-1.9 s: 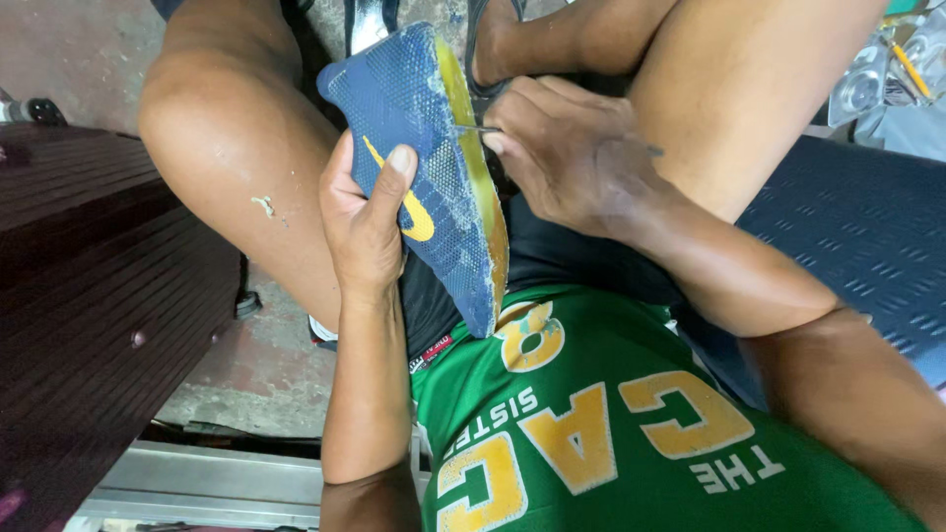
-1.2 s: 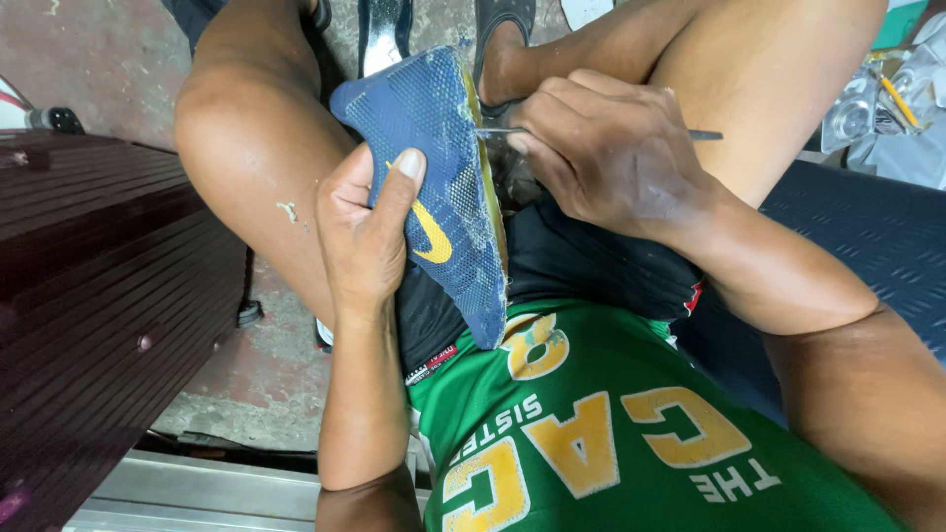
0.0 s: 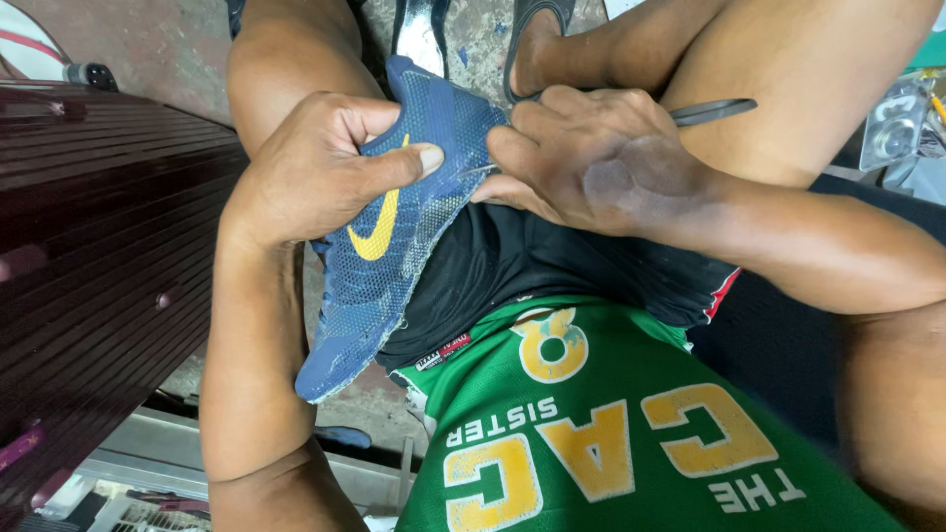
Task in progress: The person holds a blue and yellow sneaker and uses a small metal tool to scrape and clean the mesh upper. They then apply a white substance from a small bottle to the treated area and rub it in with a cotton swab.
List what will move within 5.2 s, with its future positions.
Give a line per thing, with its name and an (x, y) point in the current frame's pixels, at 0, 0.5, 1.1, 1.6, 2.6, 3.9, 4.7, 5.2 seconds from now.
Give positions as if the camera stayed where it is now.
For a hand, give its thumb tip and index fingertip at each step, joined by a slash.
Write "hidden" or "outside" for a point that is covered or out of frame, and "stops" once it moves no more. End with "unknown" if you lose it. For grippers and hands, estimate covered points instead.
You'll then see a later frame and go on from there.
blue and yellow sneaker: (399, 225) (402, 223) (413, 214) (411, 215) (413, 216) (417, 199) stops
thin metal scraping tool: (618, 133) (614, 118) (575, 193) (586, 179) (581, 182) (584, 158) (568, 169) (567, 169)
left hand: (435, 161)/(445, 158) (438, 155)/(443, 162) (433, 140)/(431, 155) (430, 141)/(416, 162) (424, 129)/(429, 134) (399, 142)/(406, 140) (398, 141)/(404, 143) (399, 133)/(404, 132)
right hand: (479, 201)/(535, 158) (493, 197)/(527, 152) (492, 190)/(512, 188) (496, 170)/(519, 171) (485, 165)/(509, 170) (478, 166)/(511, 166) (475, 160)/(500, 157) (473, 163)/(495, 157)

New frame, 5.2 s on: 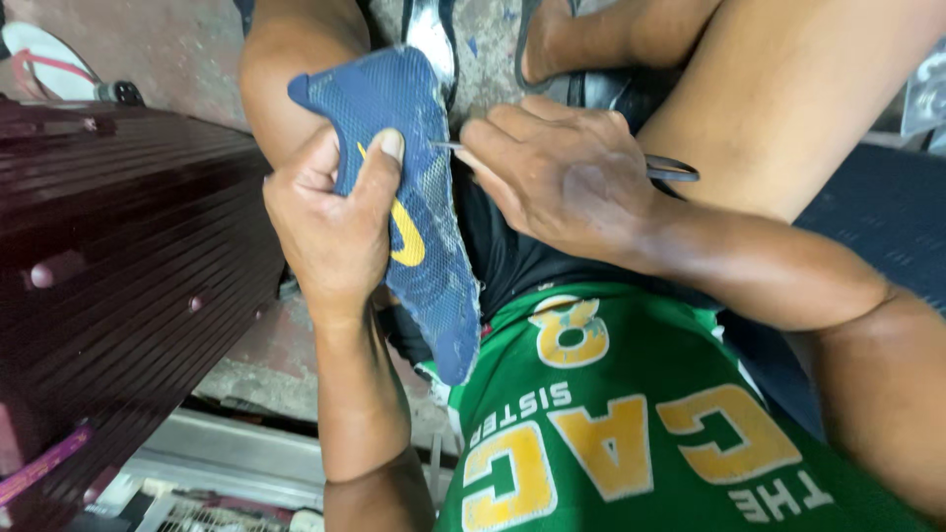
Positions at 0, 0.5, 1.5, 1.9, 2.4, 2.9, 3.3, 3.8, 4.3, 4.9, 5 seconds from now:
blue and yellow sneaker: (411, 202) (412, 206) (409, 195) (406, 186) (408, 182) (408, 191) (407, 181) (410, 178) (404, 179) (411, 197) (405, 180)
thin metal scraping tool: (566, 157) (569, 157) (562, 166) (559, 144) (560, 158) (560, 171) (557, 146) (563, 137) (570, 128) (569, 145) (565, 140)
right hand: (467, 156)/(489, 149) (471, 148)/(493, 143) (464, 162)/(481, 154) (459, 152)/(483, 146) (457, 171)/(477, 160) (449, 168)/(472, 156) (459, 163)/(476, 151) (458, 151)/(478, 142) (456, 144)/(477, 135) (470, 141)/(491, 129) (467, 151)/(482, 133)

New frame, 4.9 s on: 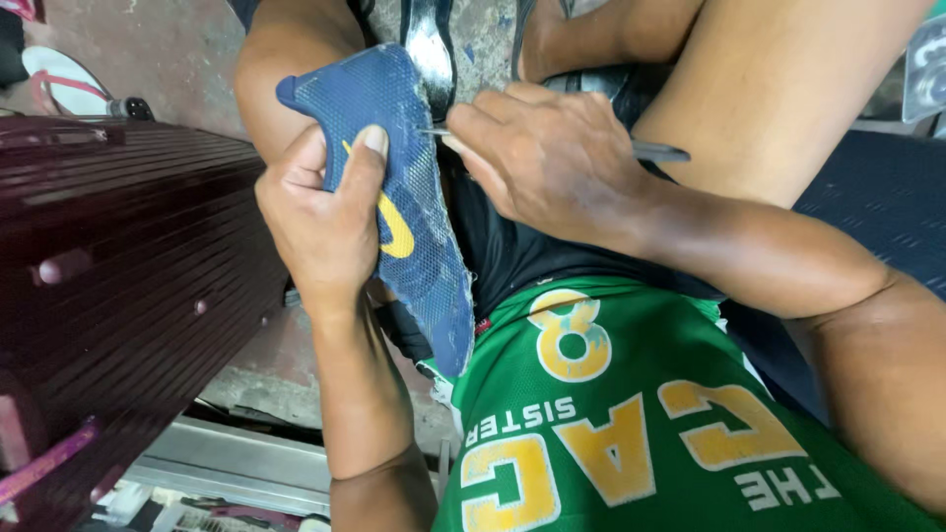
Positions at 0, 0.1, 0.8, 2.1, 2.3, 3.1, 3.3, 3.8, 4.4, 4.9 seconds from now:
blue and yellow sneaker: (401, 199) (396, 182) (403, 192) (406, 184) (415, 165) outside outside outside outside outside
thin metal scraping tool: (554, 142) (551, 137) (543, 141) (515, 70) (491, 74) (639, 13) (657, 5) outside hidden hidden
left hand: (369, 121)/(373, 120) (368, 117)/(375, 131) (368, 125)/(381, 125) (366, 128)/(385, 102) (381, 123)/(384, 89) outside outside outside outside outside
right hand: (456, 141)/(476, 129) (453, 151)/(467, 133) (445, 162)/(467, 152) (476, 100)/(486, 94) (445, 142)/(482, 110) outside outside outside/(685, 18) (684, 0)/outside outside

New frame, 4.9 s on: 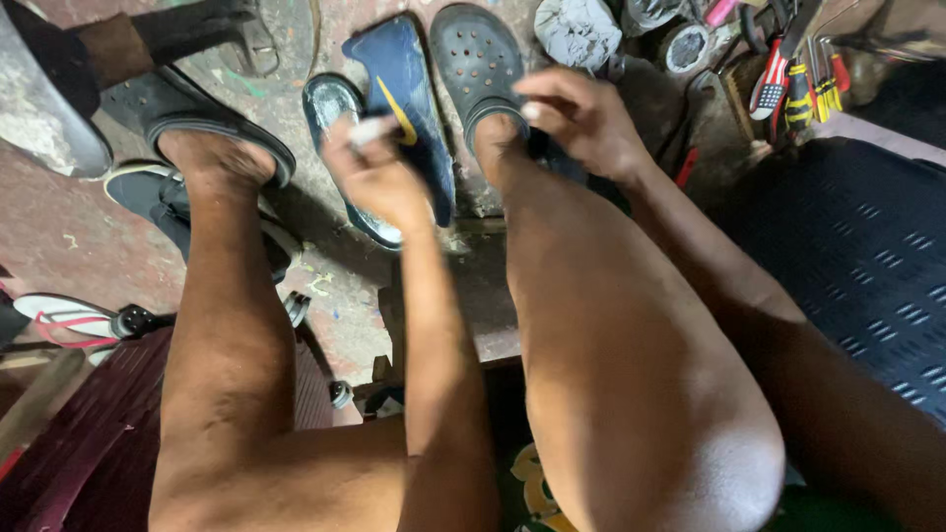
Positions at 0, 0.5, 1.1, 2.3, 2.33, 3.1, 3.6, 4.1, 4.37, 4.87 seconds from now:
blue and yellow sneaker: (405, 115) (405, 115) (405, 115) (405, 115) (405, 115) (405, 115) (406, 108) (178, 483) hidden hidden
white cotton wad: hidden (503, 96) (521, 37) (500, 54) (500, 55) (553, 86) (541, 92) (703, 109) outside outside
left hand: (361, 136)/(351, 122) (485, 95)/(482, 73) (489, 15)/(462, 9) (491, 97)/(478, 72) (491, 98)/(478, 73) unknown
right hand: (528, 110)/(521, 88) (511, 96)/(512, 80) (524, 45)/(522, 37) (504, 69)/(494, 48) (505, 70)/(494, 49) (553, 90)/(549, 81) (537, 108)/(538, 100) (704, 136)/(748, 99) outside outside

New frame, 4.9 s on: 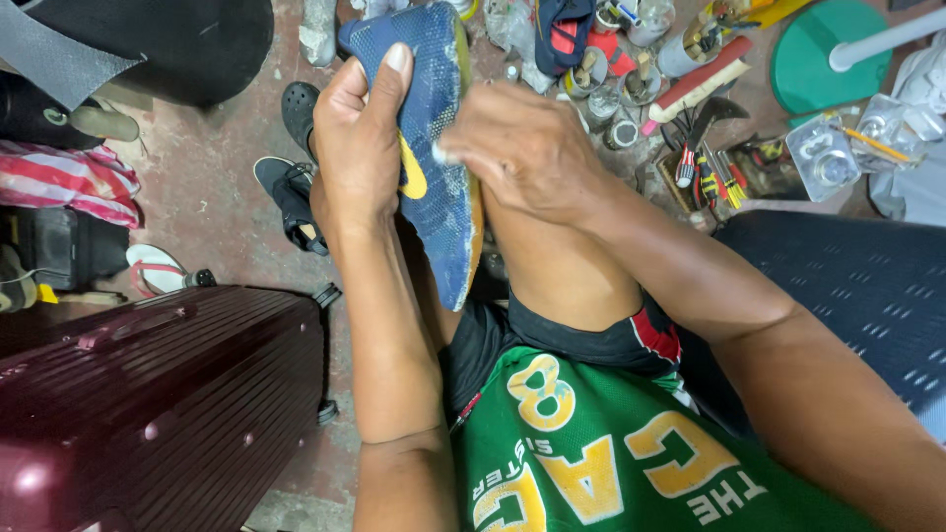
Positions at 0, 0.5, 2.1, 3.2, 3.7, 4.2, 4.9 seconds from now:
blue and yellow sneaker: (430, 148) (429, 173) hidden hidden hidden (421, 250) (397, 294)
white cotton wad: (442, 152) (462, 185) (507, 214) (501, 222) (494, 231) (532, 110) (517, 136)
right hand: (455, 149)/(452, 137) (476, 183)/(475, 176) (515, 216)/(514, 206) (506, 223)/(484, 210) (503, 225)/(492, 216) (532, 98)/(541, 95) (541, 127)/(539, 125)

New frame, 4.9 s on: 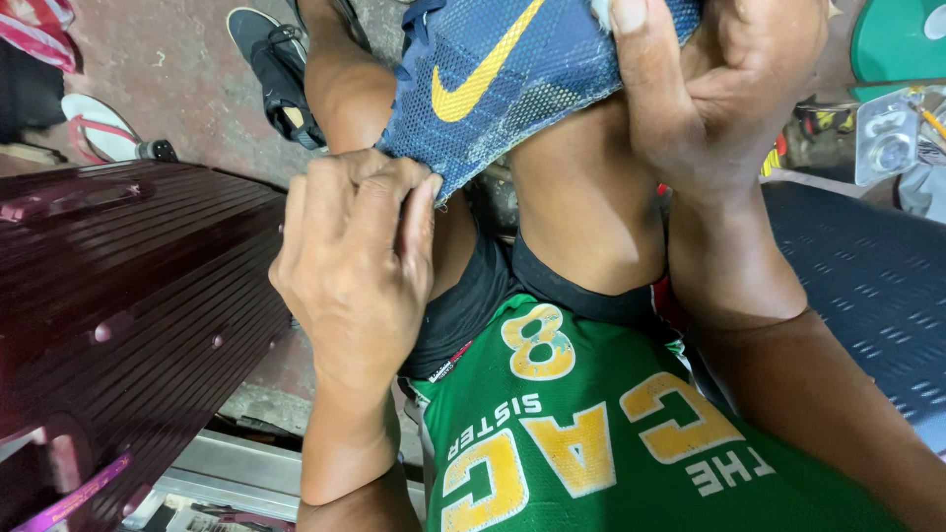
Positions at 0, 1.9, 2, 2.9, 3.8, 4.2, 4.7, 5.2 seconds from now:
blue and yellow sneaker: (517, 71) hidden hidden (493, 97) (528, 93) (544, 76) (578, 48) (487, 41)
white cotton wad: (603, 13) (500, 192) (476, 172) (428, 216) (533, 155) (581, 112) (731, 47) (604, 120)
right hand: (641, 4)/(639, 0) (529, 197)/(537, 184) (478, 200)/(494, 190) (464, 212)/(463, 210) (552, 160)/(562, 156) (602, 128)/(600, 126) (738, 64)/(764, 41) (618, 136)/(636, 118)

